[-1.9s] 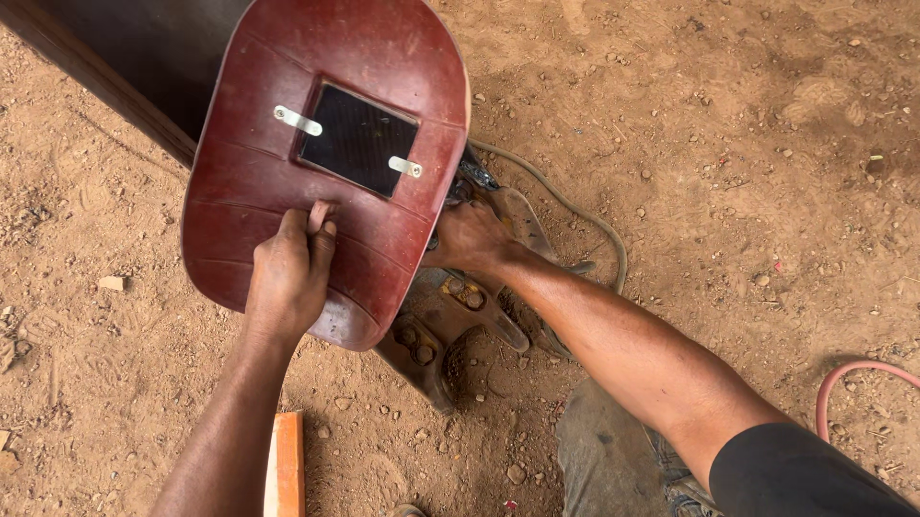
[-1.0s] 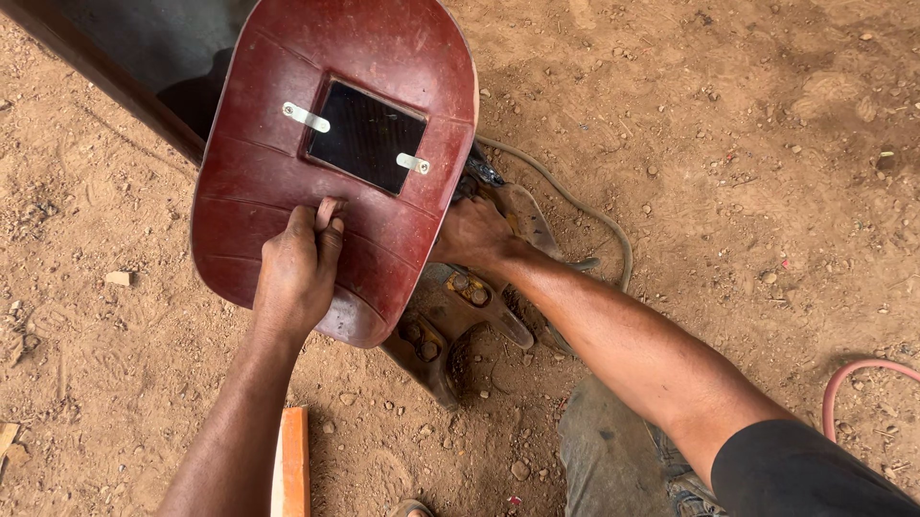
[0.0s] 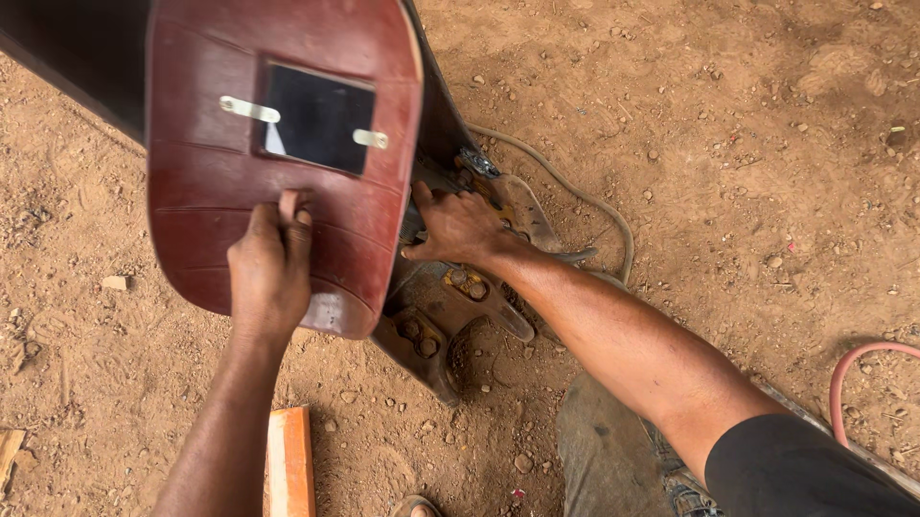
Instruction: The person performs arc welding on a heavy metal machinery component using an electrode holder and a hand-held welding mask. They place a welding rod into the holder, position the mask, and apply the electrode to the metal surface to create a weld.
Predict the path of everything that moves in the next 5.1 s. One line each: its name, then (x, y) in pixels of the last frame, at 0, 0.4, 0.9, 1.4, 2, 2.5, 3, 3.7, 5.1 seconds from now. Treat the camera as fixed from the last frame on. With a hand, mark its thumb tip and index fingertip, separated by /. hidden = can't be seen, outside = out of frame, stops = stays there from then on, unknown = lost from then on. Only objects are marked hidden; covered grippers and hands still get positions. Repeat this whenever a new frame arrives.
red hand-held welding mask: (285, 151) (321, 159) (313, 156) (223, 138) (301, 159) (312, 156) (224, 143) (332, 160) (221, 140)
black electrode holder with welding rod: (411, 224) (427, 199) (449, 164) (457, 146) (457, 149) (468, 148) (465, 144) (467, 161) (468, 140)
left hand: (301, 210)/(291, 225) (322, 220)/(317, 240) (315, 212)/(312, 227) (264, 184)/(264, 206) (310, 206)/(303, 221) (321, 207)/(316, 221) (267, 187)/(268, 216) (333, 210)/(327, 221) (262, 184)/(264, 205)
right hand: (408, 256)/(424, 190) (404, 255)/(427, 207) (417, 193)/(448, 138) (429, 188)/(451, 157) (424, 192)/(452, 153) (440, 178)/(460, 152) (435, 180)/(457, 157) (429, 188)/(456, 153) (434, 175)/(455, 153)

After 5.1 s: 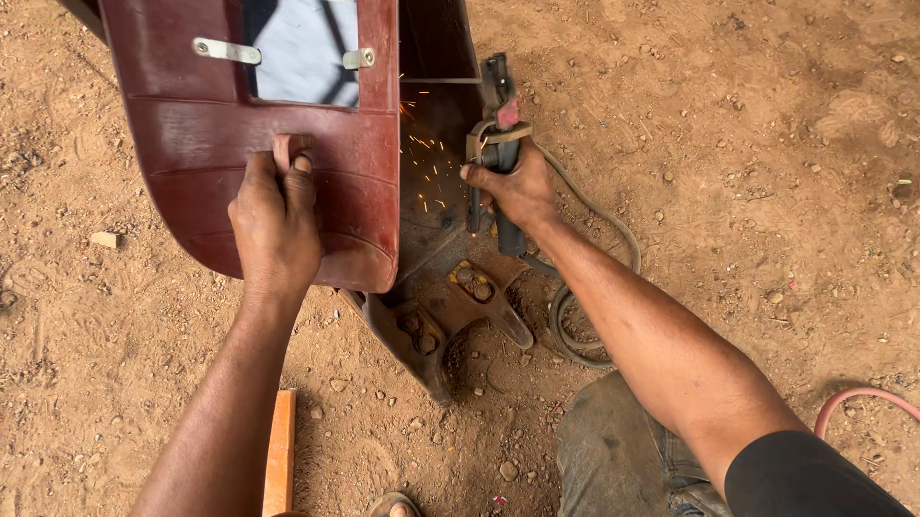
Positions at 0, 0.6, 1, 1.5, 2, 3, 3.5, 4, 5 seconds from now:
red hand-held welding mask: (264, 109) (314, 127) (365, 134) (328, 126) (272, 113) (364, 147) (257, 101) (275, 115) (373, 143)
black electrode holder with welding rod: (500, 141) (471, 167) (457, 194) (442, 223) (422, 203) (460, 167) (481, 147) (487, 149) (496, 174)
left hand: (299, 158)/(297, 180) (331, 176)/(325, 193) (361, 188)/(347, 202) (338, 184)/(335, 199) (308, 175)/(299, 199) (361, 201)/(349, 215) (299, 166)/(292, 187) (308, 172)/(299, 189) (366, 196)/(353, 209)
right hand: (463, 171)/(485, 151) (444, 208)/(473, 152) (425, 227)/(448, 205) (419, 250)/(454, 179) (424, 247)/(451, 178) (434, 203)/(450, 189) (444, 183)/(473, 144) (455, 186)/(476, 166) (450, 181)/(483, 153)

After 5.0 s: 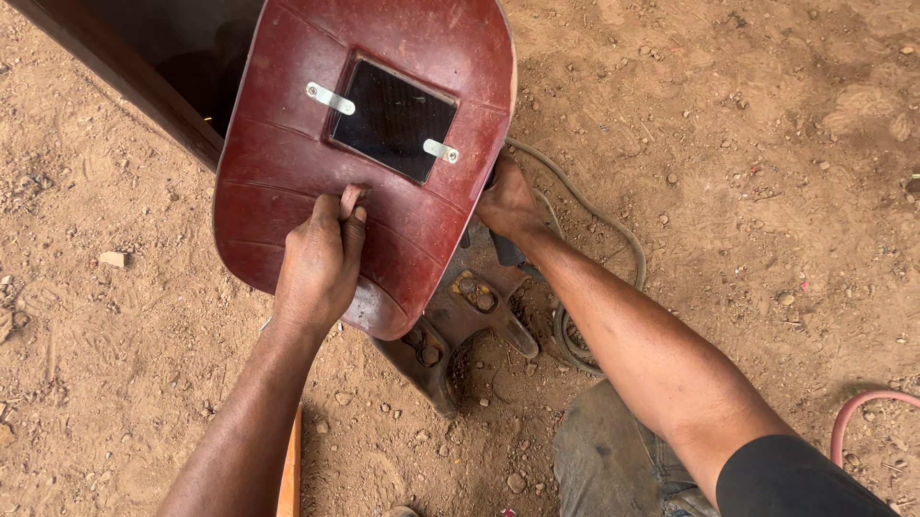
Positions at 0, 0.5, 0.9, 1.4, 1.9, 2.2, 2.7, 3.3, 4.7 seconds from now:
red hand-held welding mask: (365, 152) (246, 114) (269, 129) (372, 159) (334, 143) (223, 112) (289, 135) (369, 154) (297, 134)
black electrode holder with welding rod: (492, 178) (485, 145) (483, 151) (504, 240) (488, 161) (480, 156) (459, 177) hidden (433, 217)
left hand: (360, 206)/(348, 218) (289, 172)/(284, 192) (300, 184)/(294, 201) (363, 212)/(354, 228) (337, 201)/(329, 215) (279, 172)/(276, 194) (315, 195)/(307, 208) (358, 211)/(351, 226) (312, 177)/(308, 212)
right hand: (446, 187)/(479, 157) (450, 180)/(472, 161) (450, 185)/(475, 165) (456, 181)/(483, 158) (451, 189)/(480, 164) (448, 197)/(473, 159) (433, 216)/(463, 155) (419, 244)/(438, 207) (423, 256)/(451, 184)

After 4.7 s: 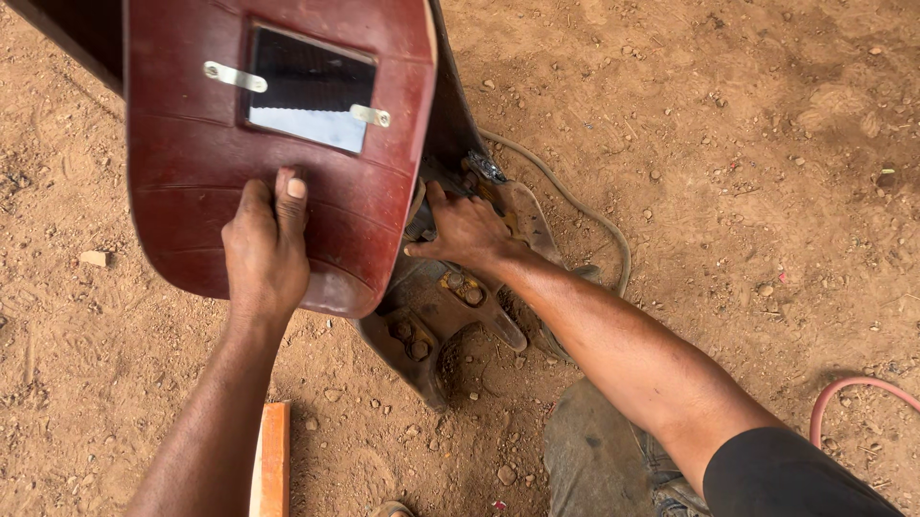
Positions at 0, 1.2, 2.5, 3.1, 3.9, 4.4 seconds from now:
red hand-held welding mask: (279, 132) (342, 151) (324, 141) (356, 154) (364, 153) (238, 122)
black electrode holder with welding rod: (418, 215) hidden hidden hidden hidden (391, 210)
left hand: (294, 175)/(292, 211) (338, 190)/(328, 218) (327, 174)/(326, 201) (352, 185)/(342, 209) (357, 185)/(349, 203) (264, 149)/(288, 188)
right hand: (410, 254)/(436, 182) (410, 217)/(419, 201) (390, 235)/(410, 217) (393, 243)/(410, 212) (394, 257)/(416, 202) (394, 254)/(417, 188)

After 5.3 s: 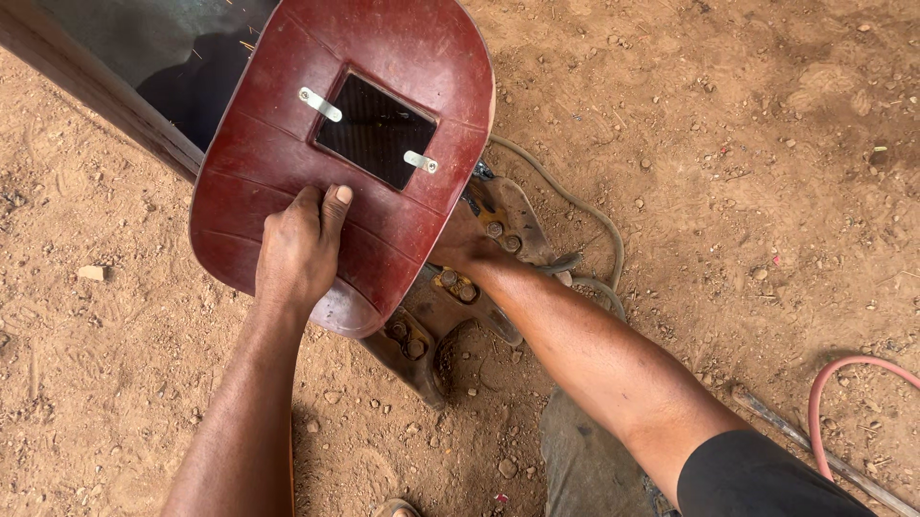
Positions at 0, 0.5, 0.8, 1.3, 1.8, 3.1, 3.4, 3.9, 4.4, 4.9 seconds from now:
red hand-held welding mask: (344, 158) (347, 159) (348, 158) (322, 143) (240, 131) (346, 160) (344, 160) (243, 121) (258, 133) (349, 153)
left hand: (343, 184)/(332, 204) (344, 187)/(333, 206) (345, 186)/(335, 208) (325, 175)/(322, 199) (265, 151)/(286, 194) (347, 187)/(334, 207) (345, 186)/(335, 208) (271, 150)/(292, 181) (280, 158)/(296, 195) (348, 182)/(337, 201)
right hand: (403, 236)/(405, 216) (402, 241)/(409, 222) (400, 244)/(409, 223) (394, 259)/(411, 224) (392, 256)/(413, 186) (404, 240)/(402, 216) (401, 237)/(410, 216) (382, 254)/(403, 190) (392, 251)/(414, 190) (391, 252)/(416, 212)

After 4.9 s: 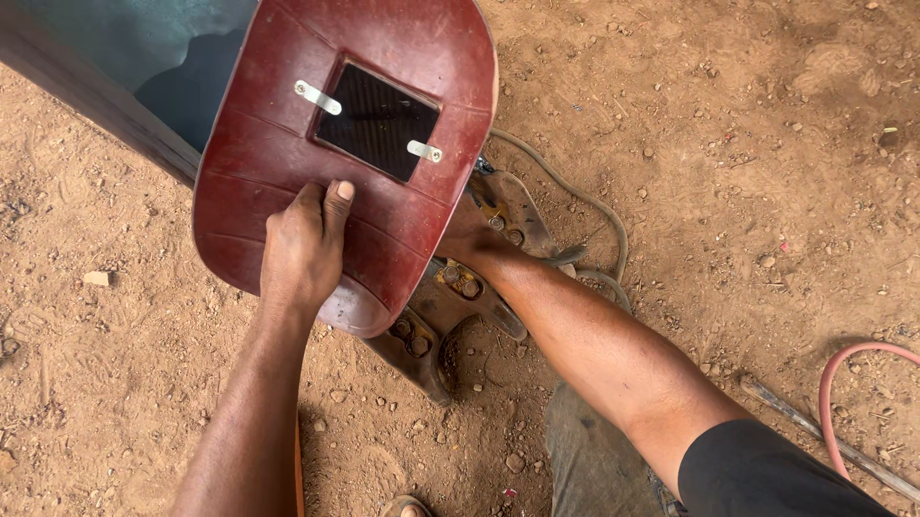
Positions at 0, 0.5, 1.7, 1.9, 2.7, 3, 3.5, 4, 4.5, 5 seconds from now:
red hand-held welding mask: (346, 152) (341, 150) (341, 152) (361, 159) (277, 131) (230, 127) (324, 147) (349, 152) (343, 152) (243, 131)
black electrode holder with welding rod: hidden hidden hidden hidden (409, 220) (395, 199) hidden hidden hidden (390, 206)
left hand: (345, 181)/(336, 200) (339, 180)/(336, 203) (343, 184)/(332, 210) (356, 191)/(346, 213) (300, 163)/(307, 179) (262, 154)/(286, 192) (328, 177)/(324, 208) (350, 186)/(340, 210) (344, 184)/(340, 216) (272, 158)/(294, 192)
right hand: (392, 250)/(416, 210) (393, 249)/(417, 211) (396, 244)/(418, 195) (400, 248)/(421, 199) (391, 248)/(411, 192) (398, 244)/(419, 171) (395, 236)/(420, 205) (398, 239)/(420, 212) (398, 238)/(418, 213) (394, 251)/(414, 178)

